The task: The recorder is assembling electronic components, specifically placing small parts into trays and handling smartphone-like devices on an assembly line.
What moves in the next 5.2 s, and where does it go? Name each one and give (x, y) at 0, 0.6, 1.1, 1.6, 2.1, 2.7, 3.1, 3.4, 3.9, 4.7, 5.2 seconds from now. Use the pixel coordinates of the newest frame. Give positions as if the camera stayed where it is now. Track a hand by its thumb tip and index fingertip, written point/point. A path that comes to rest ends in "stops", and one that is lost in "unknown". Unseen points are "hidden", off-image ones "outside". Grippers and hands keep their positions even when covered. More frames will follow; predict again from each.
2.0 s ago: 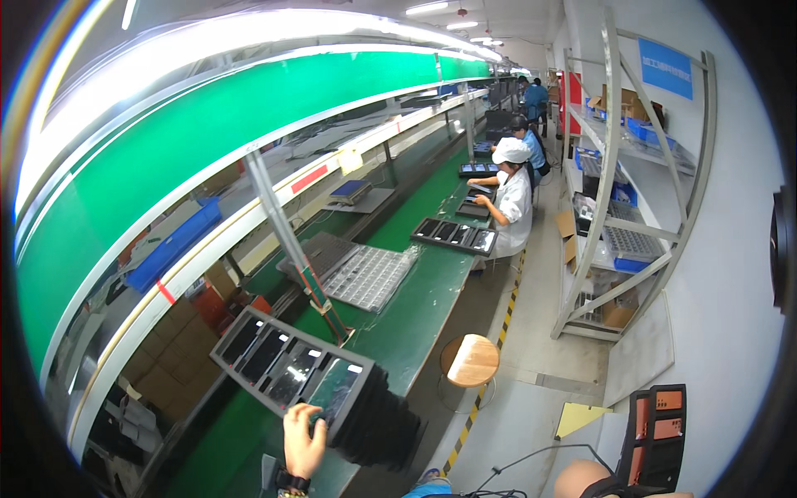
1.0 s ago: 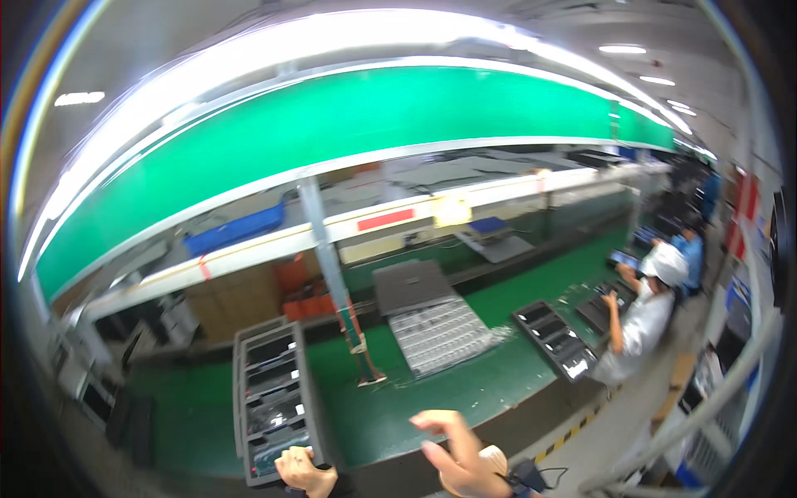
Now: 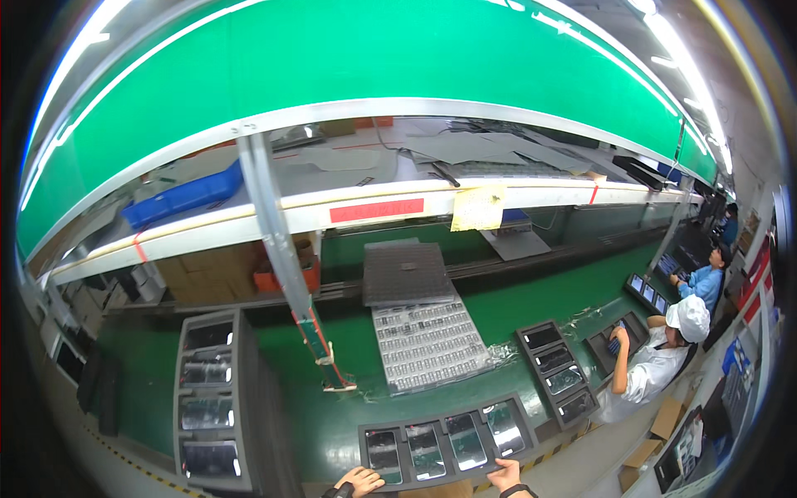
black foam tray with four slots: (446, 446) (434, 432) (429, 423) stops
blue smartphone: (384, 456) (380, 441) (377, 436) (377, 436) (377, 436) (377, 436) (381, 436) (386, 432) (418, 431) (417, 426) (446, 419)
blue smartphone: (425, 451) (416, 435) (416, 432) (416, 432) (416, 432) (416, 432) (416, 432) (416, 432) (416, 432) (420, 426) (448, 420)
blue smartphone: (464, 441) (451, 427) stops
blue smartphone: (504, 427) (484, 416) stops
left hand: (372, 489)/(383, 483) (383, 455)/(374, 438) (392, 449)/(383, 434) (382, 440)/(372, 429) (382, 429)/(373, 420) (367, 420)/(361, 420) (382, 429)/(365, 421) (398, 434)/(380, 426) (425, 438)/(404, 425) (424, 425)/(423, 428) (450, 421)/(452, 422)
right hand: (497, 460)/(493, 452) (509, 436)/(516, 439) (505, 410)/(511, 415) (500, 406)/(507, 410) (496, 352)/(493, 354) (493, 356)/(491, 357) (500, 364)/(504, 360) (506, 366)/(511, 362) (475, 398)/(476, 389) (473, 387)/(482, 383) (486, 375)/(491, 378)

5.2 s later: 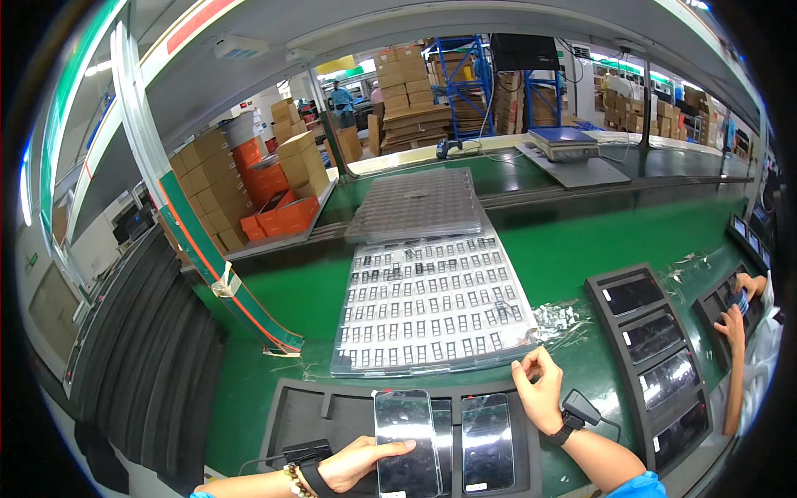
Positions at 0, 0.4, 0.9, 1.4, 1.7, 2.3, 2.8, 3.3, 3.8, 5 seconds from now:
blue smartphone: (406, 443) (420, 442) (487, 440) (468, 435) (418, 465) (415, 464) hidden hidden hidden hidden
blue smartphone: (408, 446) (426, 443) (488, 444) (463, 425) (417, 456) (408, 452) hidden hidden hidden hidden
blue smartphone: (442, 446) (427, 445) (485, 440) (457, 406) (425, 435) (422, 446) hidden hidden hidden hidden
blue smartphone: (487, 443) (487, 443) (485, 428) (444, 395) (413, 420) (425, 437) hidden hidden hidden hidden
small dark SIM card holders: hidden hidden hidden hidden hidden hidden hidden (463, 265) (434, 265) (410, 267)
left hand: (408, 450)/(419, 452) (425, 453)/(436, 453) (499, 437)/(506, 436) (448, 463)/(444, 440) (394, 472)/(386, 457) (393, 471)/(409, 423) (396, 472)/(417, 436) stops
right hand: (516, 365)/(525, 370) (512, 365)/(523, 371) (512, 366)/(522, 372) (526, 362)/(535, 370) (508, 368)/(517, 370) (435, 435)/(430, 417) (465, 261)/(466, 253) (463, 269)/(467, 264) (430, 271)/(438, 262) (412, 271)/(421, 265)

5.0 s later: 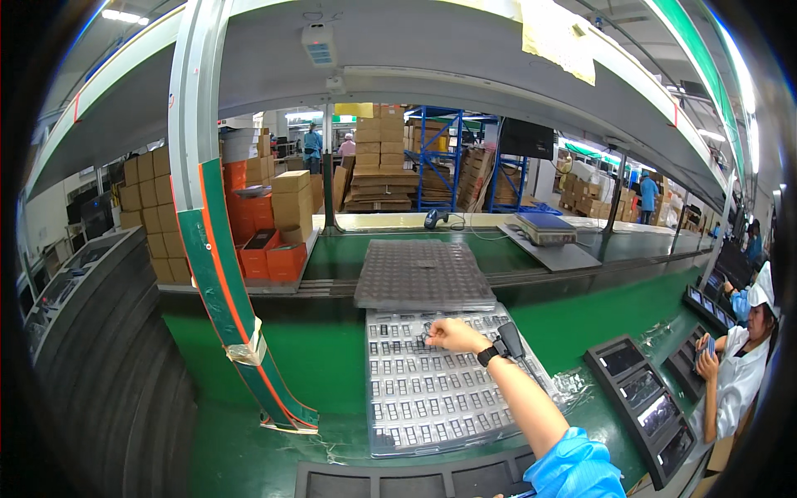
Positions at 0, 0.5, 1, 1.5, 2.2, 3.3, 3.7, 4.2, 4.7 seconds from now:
small dark SIM card holders: (426, 339) (422, 346) (441, 338) (454, 335) (488, 481) (503, 471) (502, 476) (502, 471) (498, 482)
left hand: outside/(498, 495) outside/(499, 496) outside/(498, 496) outside/(479, 476) (476, 489)/(480, 471) (467, 494)/(469, 488) stops
right hand: (429, 343)/(437, 337) (424, 357)/(426, 345) (440, 346)/(449, 339) (451, 344)/(461, 340) (484, 490)/(487, 476) (517, 470)/(520, 463) (507, 480)/(509, 475) (504, 492)/(506, 475) (507, 482)/(511, 470)

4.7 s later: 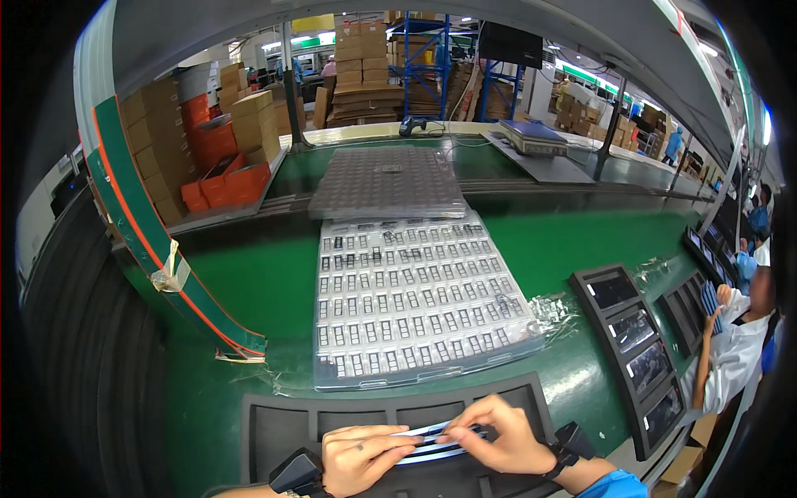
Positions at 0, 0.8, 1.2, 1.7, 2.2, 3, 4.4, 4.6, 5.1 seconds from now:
blue smartphone: (431, 458) (440, 454) (437, 455) (427, 458) (417, 459) (439, 455) (406, 463) (412, 464) (428, 459)
blue smartphone: (431, 449) (440, 445) (437, 446) (432, 448) (425, 447) (440, 445) hidden (410, 453) (429, 446)
blue smartphone: (427, 439) (439, 435) (437, 434) (433, 437) (427, 437) (437, 434) hidden (407, 447) (430, 437)
small dark SIM card holders: (443, 435) (466, 425) (468, 427) (468, 431) (436, 432) (470, 406) (403, 446) (421, 440) hidden
left hand: (408, 449)/(411, 441) (406, 446)/(409, 439) (406, 446)/(409, 441) (403, 444)/(407, 438) (400, 444)/(403, 442) (402, 448)/(409, 445) (397, 438)/(406, 419) (407, 448)/(413, 423) (397, 449)/(415, 426)
right hand: (455, 434)/(459, 421) (473, 426)/(471, 421) (477, 430)/(476, 428) (471, 441)/(471, 432) (439, 453)/(437, 434) (475, 416)/(484, 410) (405, 460)/(403, 442) (424, 451)/(418, 434) (473, 446)/(475, 442)

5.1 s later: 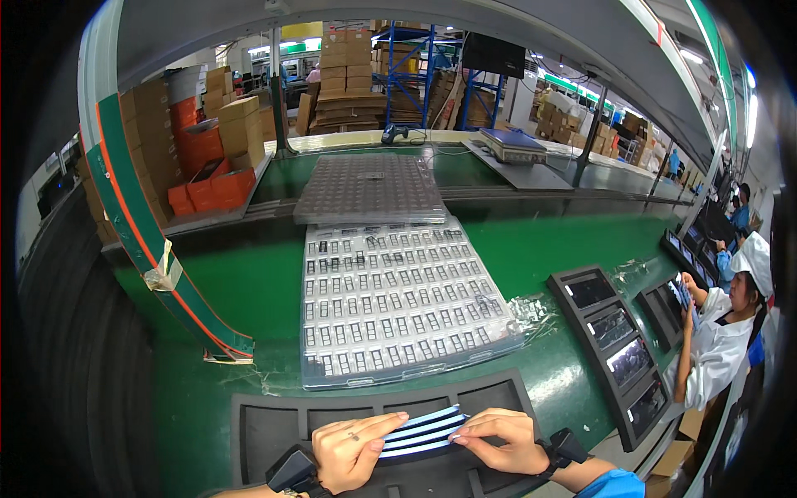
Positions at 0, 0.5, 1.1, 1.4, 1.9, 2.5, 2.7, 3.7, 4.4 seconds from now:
black foam tray with four slots: (386, 439) (386, 439) (386, 439) (386, 439) (386, 439) (386, 439) (386, 439) (556, 376) (670, 345)
blue smartphone: (417, 451) (416, 451) (402, 415) (421, 423) (454, 439) (526, 420) (497, 436) (656, 416) (665, 399)
blue smartphone: (417, 439) (416, 438) (391, 409) (406, 421) (431, 448) (425, 451) (425, 451) (600, 400) (644, 358)
blue smartphone: (418, 430) (418, 428) (384, 407) (390, 424) (339, 454) (255, 442) (287, 447) (457, 334) (611, 290)
blue smartphone: (421, 418) (419, 417) (372, 398) (372, 419) (309, 448) (356, 454) (356, 454) (533, 376) (629, 324)
left hand: (387, 442)/(403, 420) (410, 452)/(405, 410) (413, 430)/(388, 401) (380, 416)/(389, 415) (327, 454)/(319, 446) (259, 443)/(253, 429) (282, 452)/(272, 429) (304, 391)/(341, 359) (417, 450)/(435, 423)
right hand: (460, 439)/(462, 434) (459, 457)/(461, 439) (447, 436)/(450, 390) (427, 438)/(420, 410) (452, 452)/(454, 421) (525, 432)/(534, 387) (498, 445)/(512, 401) (645, 435)/(633, 421) (665, 424)/(662, 419)

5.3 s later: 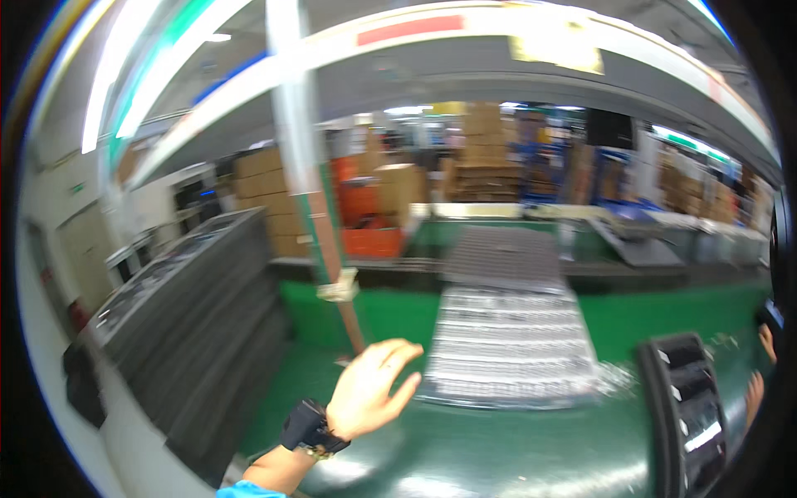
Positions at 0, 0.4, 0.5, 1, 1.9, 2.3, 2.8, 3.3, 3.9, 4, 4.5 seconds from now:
black foam tray of four smartphones: (168, 264) (168, 264) (166, 250) (179, 337) (497, 454) (602, 434) stops
left hand: (423, 376)/(427, 350) (196, 295)/(168, 270) (192, 300)/(164, 279) (164, 418)/(138, 421) outside/(424, 491) (395, 458)/(389, 429) unknown

